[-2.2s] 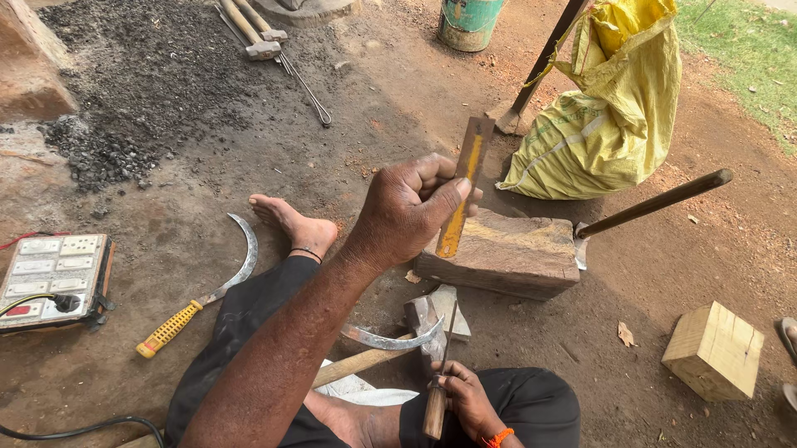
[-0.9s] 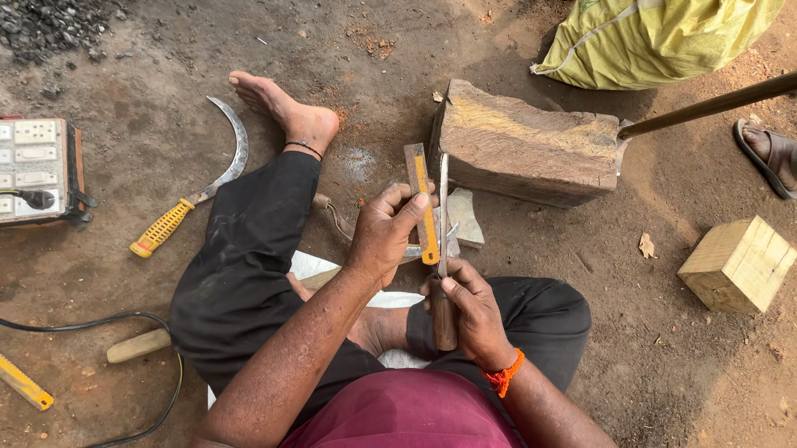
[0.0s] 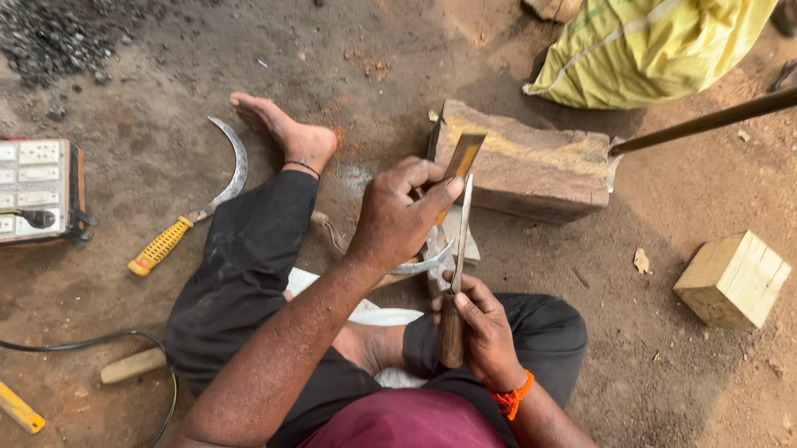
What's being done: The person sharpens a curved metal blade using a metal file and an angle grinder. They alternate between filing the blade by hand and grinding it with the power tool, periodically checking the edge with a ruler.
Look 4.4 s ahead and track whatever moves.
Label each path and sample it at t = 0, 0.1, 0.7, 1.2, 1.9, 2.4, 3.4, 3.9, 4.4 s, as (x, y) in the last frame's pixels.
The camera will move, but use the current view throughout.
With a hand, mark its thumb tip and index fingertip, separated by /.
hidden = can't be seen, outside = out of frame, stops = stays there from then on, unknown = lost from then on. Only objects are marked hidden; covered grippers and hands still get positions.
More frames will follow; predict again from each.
flat yellow metal strip (ruler): (458, 174) (496, 127) outside hidden outside outside (490, 176) (477, 174) (477, 179)
metal file with wooden handle: (458, 276) (462, 278) (442, 298) (435, 298) (435, 306) (443, 306) (500, 246) (500, 246) (491, 244)
left hand: (461, 184)/(455, 180) (493, 138)/(482, 130) outside unknown
right hand: (460, 292)/(446, 273) (462, 300)/(449, 282) (446, 316)/(435, 302) (439, 314)/(428, 301) (441, 320)/(430, 308) (445, 315)/(433, 305) (500, 276)/(485, 254) (498, 276)/(489, 248) (488, 276)/(477, 252)

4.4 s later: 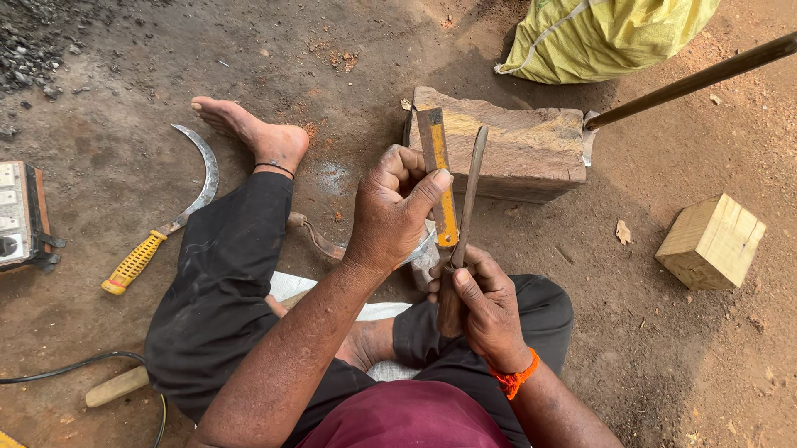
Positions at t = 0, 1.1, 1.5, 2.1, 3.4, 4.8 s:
flat yellow metal strip (ruler): (438, 174) (379, 250) (433, 256) (585, 177) (443, 257) (454, 256)
metal file with wooden handle: (463, 239) (396, 273) (430, 279) (546, 212) (465, 269) (485, 278)
curved sickle blade with wooden handle: (334, 251) (334, 251) (334, 251) (334, 251) (372, 225) (356, 278)
left hand: (445, 177)/(431, 178) (273, 177)/(280, 170) (247, 205)/(261, 202) (262, 207)/(267, 201) (389, 230)/(369, 231) (359, 389)/(360, 382)
right hand: (462, 273)/(450, 248) (404, 295)/(402, 264) (425, 298)/(420, 272) (476, 257)/(505, 218) (510, 305)/(490, 270) (519, 331)/(504, 283)

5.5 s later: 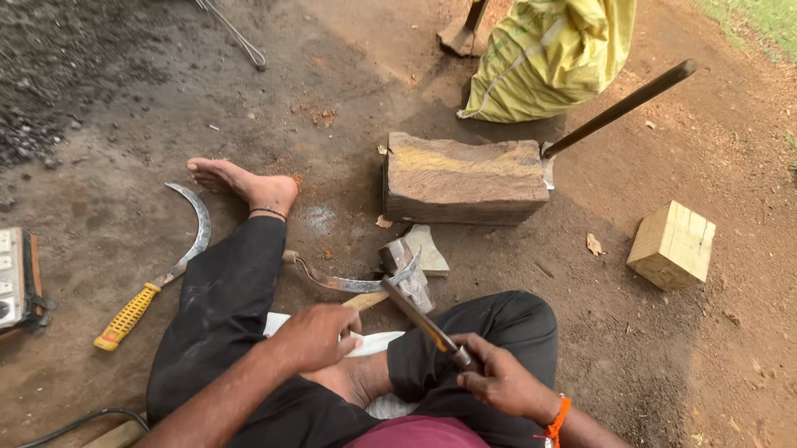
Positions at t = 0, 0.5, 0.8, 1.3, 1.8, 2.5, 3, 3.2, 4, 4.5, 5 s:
flat yellow metal strip (ruler): (421, 321) (432, 287) (404, 275) (396, 268) (433, 249) (408, 282) (404, 279) (369, 252) (416, 260) (406, 277) (384, 256)
metal file with wooden handle: (448, 346) (432, 289) (398, 271) (389, 264) (444, 263) (405, 281) (401, 279) (363, 249) (420, 268) (402, 276) (379, 256)
curved sickle blade with wooden handle: (340, 284) (352, 257) (345, 255) (350, 258) (353, 260) (367, 265) (370, 267) (368, 263) (375, 265) (381, 272) (383, 268)
left hand: (355, 348)/(350, 334) (374, 268)/(357, 271) (376, 270)/(355, 274) (373, 269)/(355, 275) (376, 259)/(361, 265) (386, 271)/(371, 273) stops
right hand: (461, 379)/(448, 341) (468, 326)/(453, 292) (421, 299)/(404, 267) (417, 296)/(396, 268) (468, 296)/(465, 272) (437, 315)/(424, 284) (437, 318)/(423, 285) (389, 282)/(376, 253) (451, 297)/(441, 269) (429, 303)/(418, 278) (404, 287)/(388, 260)

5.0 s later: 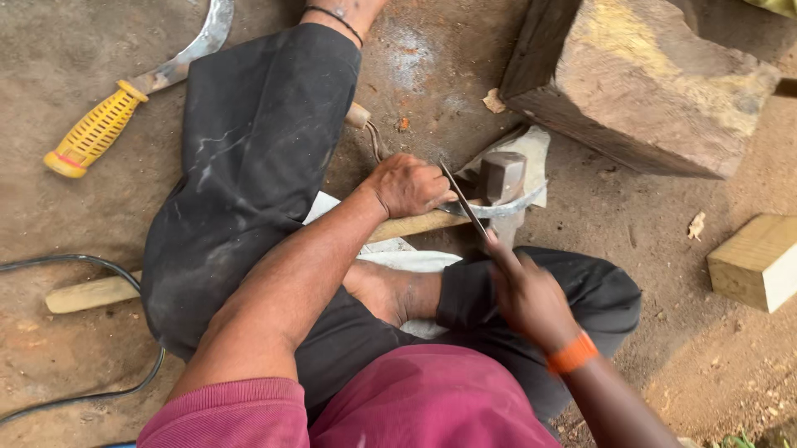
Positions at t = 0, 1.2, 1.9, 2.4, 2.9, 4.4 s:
flat yellow metal strip (ruler): (466, 204) (460, 235) stops
metal file with wooden handle: (481, 229) (474, 278) (491, 271) stops
yellow angle grinder: hidden outside outside (593, 306) hidden (623, 224)
left hand: (449, 200)/(428, 195) outside outside (498, 355)/(473, 293) (155, 3)/outside (509, 291)/(494, 256)
right hand: (485, 268)/(479, 225) (479, 284)/(489, 254) (432, 382)/(421, 326) (582, 321)/(567, 268) (578, 222)/(573, 200) (621, 238)/(606, 211)

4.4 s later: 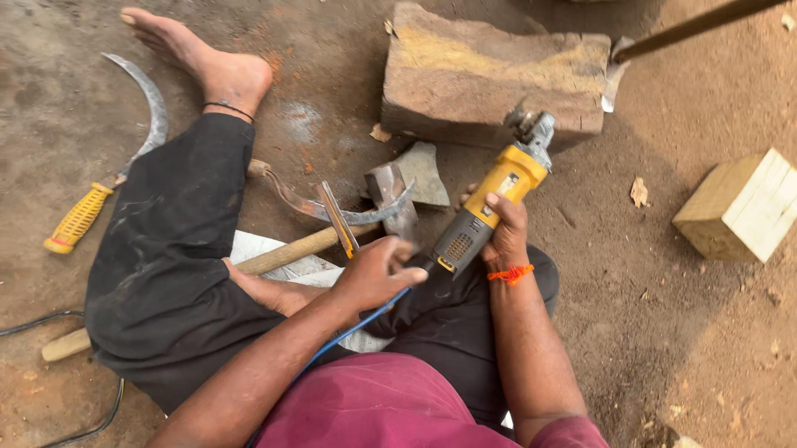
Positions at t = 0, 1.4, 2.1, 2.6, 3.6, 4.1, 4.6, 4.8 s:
flat yellow metal strip (ruler): (336, 221) (378, 202) (380, 200) (372, 216) (367, 219) (379, 232) (391, 213) (388, 198)
metal file with wooden handle: (352, 240) (341, 222) (342, 221) (344, 223) (340, 228) (348, 243) (353, 238) (350, 222)
yellow angle grinder: (498, 193) (467, 190) (458, 190) (420, 234) (416, 235) (432, 237) (483, 197) (472, 188)
left hand: (415, 279)/(403, 254) (350, 242)/(337, 230) (347, 240)/(340, 227) (350, 238)/(345, 226) (348, 241)/(342, 228) (351, 248)/(349, 237) (351, 247)/(348, 239) (350, 242)/(344, 232)
right hand: (494, 204)/(486, 188) (461, 224)/(490, 186) (454, 225)/(481, 186) (428, 263)/(439, 210) (427, 265)/(438, 208) (430, 259)/(445, 210) (467, 223)/(497, 186) (466, 228)/(496, 194)

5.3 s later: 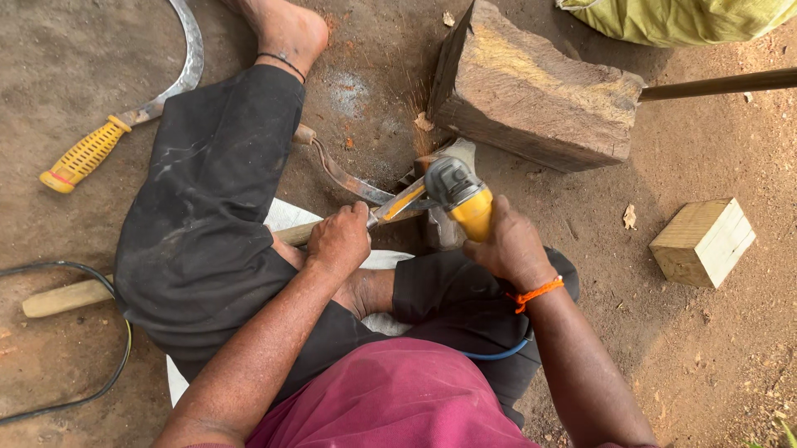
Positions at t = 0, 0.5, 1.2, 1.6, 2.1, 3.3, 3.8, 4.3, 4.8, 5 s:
flat yellow metal strip (ruler): (406, 200) (414, 190) (408, 187) (407, 187) (406, 188) (390, 200) (431, 170) (402, 189) (410, 186) (415, 190)
yellow angle grinder: (473, 213) (511, 186) (486, 191) (483, 192) (476, 196) (439, 224) (427, 228) (471, 206) (501, 185) (503, 205)
left hand: (361, 229)/(356, 215) (369, 231)/(359, 212) (376, 223)/(374, 226) (376, 223)/(378, 217) (377, 223)/(376, 218) (377, 223)/(372, 216) (376, 223)/(371, 222) (374, 224)/(372, 221) (376, 226)/(363, 211) (370, 226)/(357, 211)
right hand: (468, 245)/(495, 205) (493, 215)/(528, 187) (478, 224)/(506, 192) (472, 225)/(501, 192) (468, 227)/(495, 191) (443, 247)/(468, 202) (437, 259)/(453, 210) (461, 239)/(486, 204) (485, 219)/(518, 191) (487, 236)/(518, 203)

